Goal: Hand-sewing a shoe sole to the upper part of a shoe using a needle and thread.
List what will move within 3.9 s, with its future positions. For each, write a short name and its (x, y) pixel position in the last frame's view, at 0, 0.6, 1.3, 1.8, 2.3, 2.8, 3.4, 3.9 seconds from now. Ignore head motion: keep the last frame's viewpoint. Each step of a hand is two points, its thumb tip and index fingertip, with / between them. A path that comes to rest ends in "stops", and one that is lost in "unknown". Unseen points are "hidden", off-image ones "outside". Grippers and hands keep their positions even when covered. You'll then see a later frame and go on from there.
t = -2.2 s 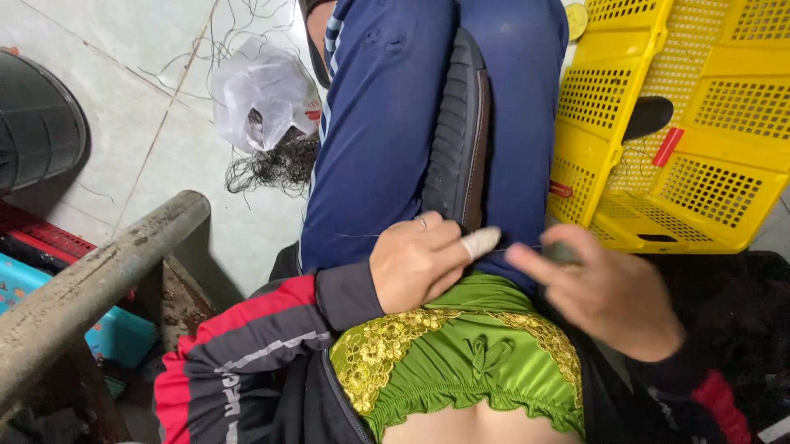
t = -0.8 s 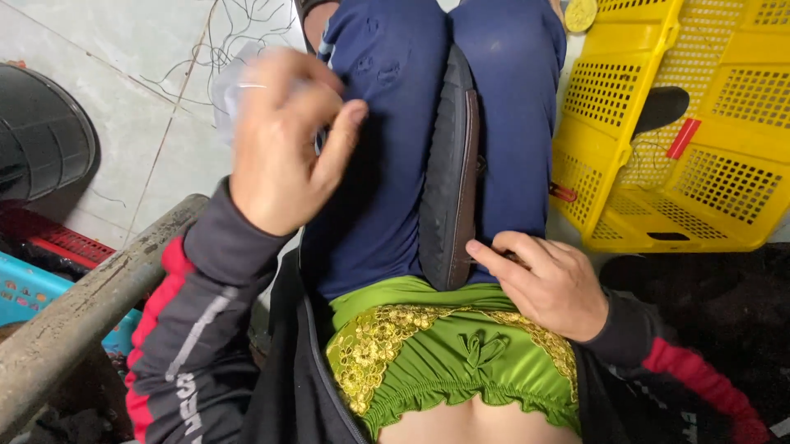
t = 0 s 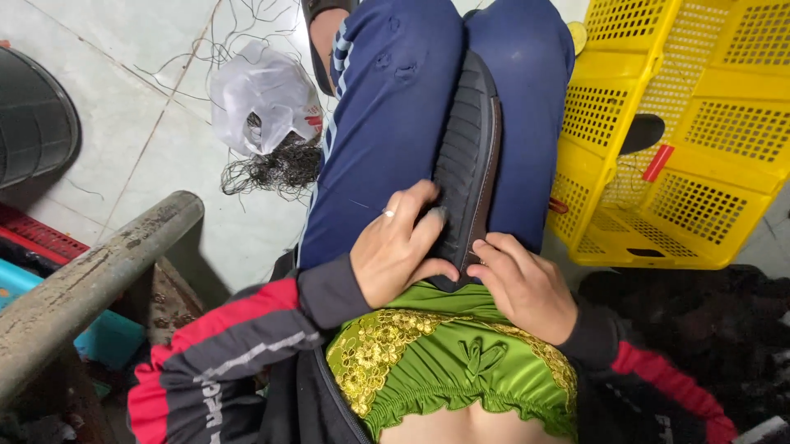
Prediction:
wooden-handled sewing awl: (494, 258) (526, 261) (525, 282) (524, 298) (515, 255) (512, 259) (491, 255) (540, 276)
sewing thread: hidden hidden (509, 250) (486, 267) (471, 254) (467, 243) (466, 251) (483, 265)
left hand: (458, 276)/(445, 211) (459, 252)/(458, 227) (451, 278)/(450, 239) (478, 200)/(506, 217) (367, 162)/(389, 96) (453, 270)/(461, 174) (445, 258)/(452, 251) (474, 261)/(483, 247)
right hand: (476, 266)/(475, 241) (531, 263)/(500, 237) (677, 230)/(680, 211) (498, 294)/(487, 289) (504, 267)/(479, 238) (505, 265)/(479, 231) (480, 261)/(480, 234) (526, 275)/(493, 263)

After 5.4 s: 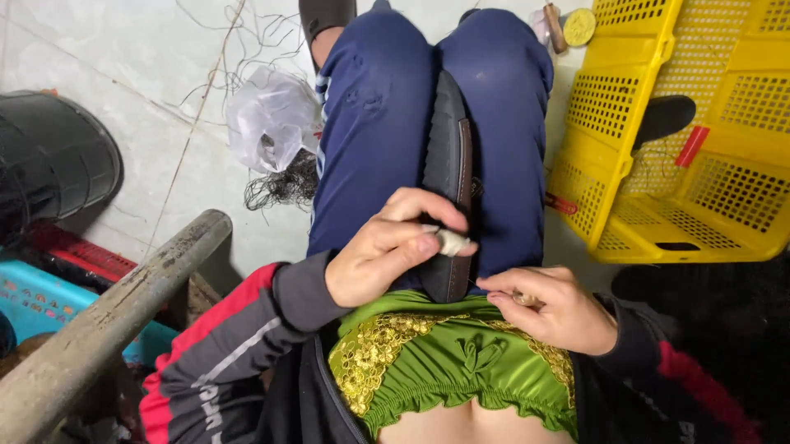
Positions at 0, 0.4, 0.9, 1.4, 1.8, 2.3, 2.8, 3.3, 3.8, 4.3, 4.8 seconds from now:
wooden-handled sewing awl: (521, 297) (506, 264) (510, 253) (488, 252) (515, 258) (496, 276) (510, 262) (504, 272) (508, 250) (499, 251) (491, 252)
sewing thread: (473, 274) (468, 267) (463, 258) (458, 249) (462, 261) (467, 275) (465, 254) (458, 248) (451, 241) hidden hidden
left hand: (437, 244)/(460, 262) (392, 146)/(396, 173) (449, 272)/(440, 176) (442, 287)/(430, 280) (442, 270)/(441, 237) (449, 284)/(457, 273) (438, 265)/(432, 269) (417, 139)/(445, 168) (445, 269)/(436, 180) (454, 278)/(450, 191) (440, 246)/(441, 235)
right hand: (498, 302)/(483, 290) (484, 276)/(469, 254) (499, 256)/(469, 232) (477, 260)/(480, 244) (504, 256)/(477, 245) (501, 274)/(493, 259) (495, 276)/(493, 229) (481, 271)/(470, 255) (503, 250)/(465, 232) (474, 258)/(472, 246) (480, 257)/(481, 233)

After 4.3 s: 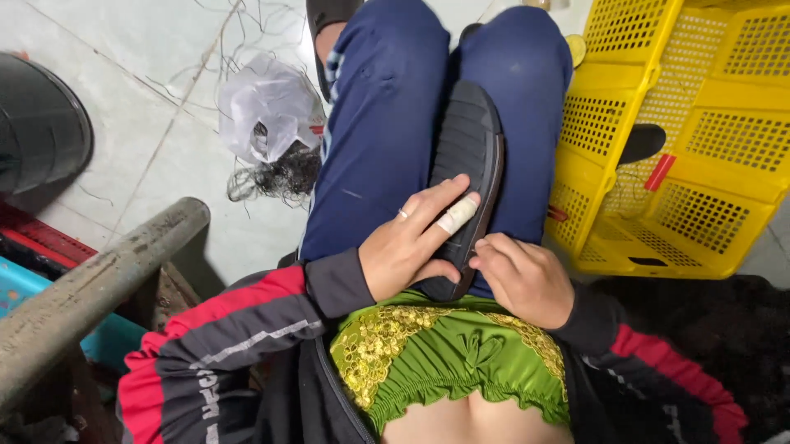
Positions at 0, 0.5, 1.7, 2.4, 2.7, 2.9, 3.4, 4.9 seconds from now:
wooden-handled sewing awl: (505, 259) (496, 259) (516, 281) (517, 261) (515, 257) (508, 256) (489, 253) (560, 270)
sewing thread: hidden hidden hidden (483, 253) (470, 250) hidden hidden (367, 229)
left hand: (461, 282)/(471, 195) (450, 250)/(453, 239) (450, 259)/(434, 260) (375, 145)/(392, 92) (456, 270)/(466, 175) (461, 268)/(472, 172) (451, 256)/(459, 249) (469, 261)/(495, 233)
right hand: (478, 265)/(476, 252) (483, 263)/(489, 240) (496, 287)/(491, 255) (505, 268)/(483, 242) (506, 261)/(476, 236) (485, 249)/(470, 232) (482, 255)/(481, 233) (554, 280)/(521, 253)

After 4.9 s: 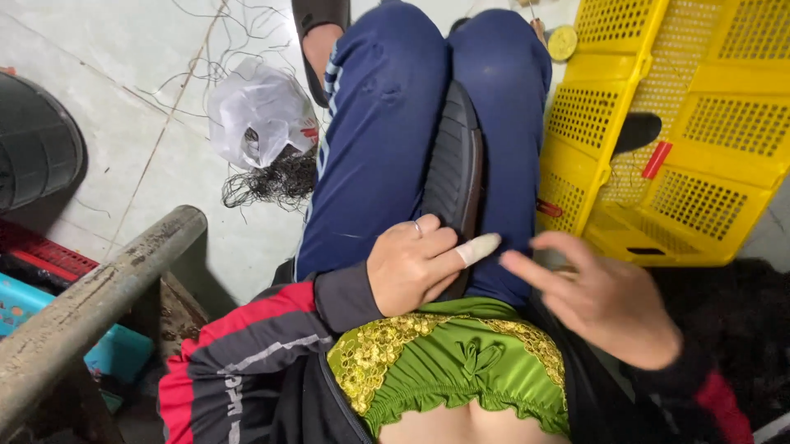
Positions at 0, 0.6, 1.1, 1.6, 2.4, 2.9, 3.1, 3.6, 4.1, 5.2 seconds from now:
black and brown sandal: (454, 185) (455, 191) (474, 185) (460, 194) (460, 196) (457, 192) (455, 187) (457, 186) (479, 184) (455, 194)
wooden-handled sewing awl: (558, 268) (541, 276) (526, 284) (516, 248) (483, 250) (522, 255) (551, 261) (647, 251) (532, 279) (512, 245)
sewing thread: (355, 237) (488, 243) (489, 253) (437, 226) (390, 230) (363, 232) (353, 233) (518, 230) (489, 251) (463, 235)
left hand: (462, 263)/(486, 235) (455, 266)/(446, 223) (473, 204)/(466, 241) (397, 203)/(415, 137) (455, 264)/(447, 208) (454, 258)/(447, 221) (467, 255)/(475, 237) (458, 267)/(451, 239) (481, 205)/(480, 237) (451, 259)/(456, 179)
right hand: (553, 277)/(516, 252) (621, 218)/(625, 196) (496, 276)/(488, 273) (503, 259)/(477, 234) (475, 254)/(469, 235) (515, 254)/(494, 238) (539, 270)/(510, 247) (658, 238)/(629, 198) (494, 270)/(486, 265) (507, 248)/(472, 225)

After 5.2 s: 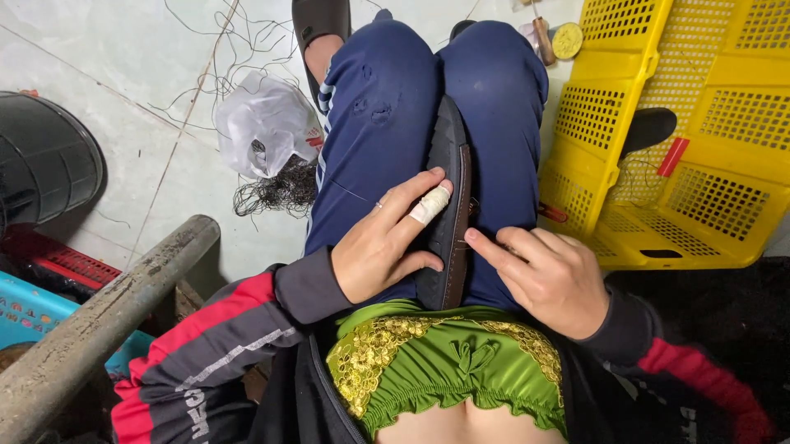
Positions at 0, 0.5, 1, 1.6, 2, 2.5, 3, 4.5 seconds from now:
wooden-handled sewing awl: (510, 250) (486, 251) (490, 259) (495, 271) (509, 276) (528, 282) (512, 237) (569, 247)
sewing thread: (458, 242) hidden hidden (476, 269) (503, 234) (479, 257) (479, 202) (351, 228)
left hand: (448, 265)/(449, 186) (457, 267)/(443, 216) (445, 258)/(442, 228) (447, 272)/(468, 258) (445, 250)/(423, 208) (448, 228)/(462, 250) (369, 139)/(348, 132) (466, 252)/(480, 213)
right hand: (505, 253)/(470, 230) (477, 255)/(478, 226) (489, 251)/(475, 232) (502, 270)/(496, 253) (679, 189)/(670, 182) (499, 276)/(489, 267) (501, 241)/(470, 219) (560, 255)/(524, 226)

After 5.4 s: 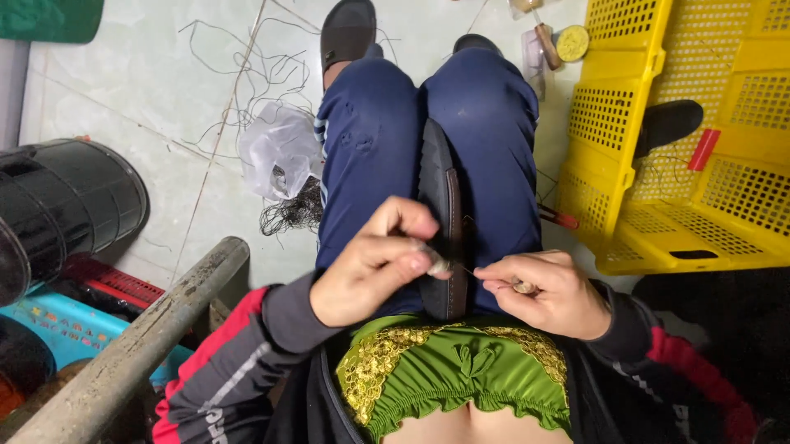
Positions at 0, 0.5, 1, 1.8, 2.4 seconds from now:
black and brown sandal: (442, 215) (434, 221) (427, 226) (433, 211) (428, 207)
wooden-handled sewing awl: (520, 286) (482, 251) (504, 244) (479, 244) (534, 257)
sewing thread: (462, 265) (434, 236) (447, 241) (454, 251) (471, 255)
left hand: (430, 261)/(446, 273) (354, 123)/(361, 157) (437, 263)/(423, 188) (433, 276)/(440, 263) (452, 258)/(472, 231)
right hand: (495, 285)/(482, 284) (479, 261)/(458, 234) (496, 247)/(454, 230) (478, 245)/(468, 223) (529, 265)/(491, 247)

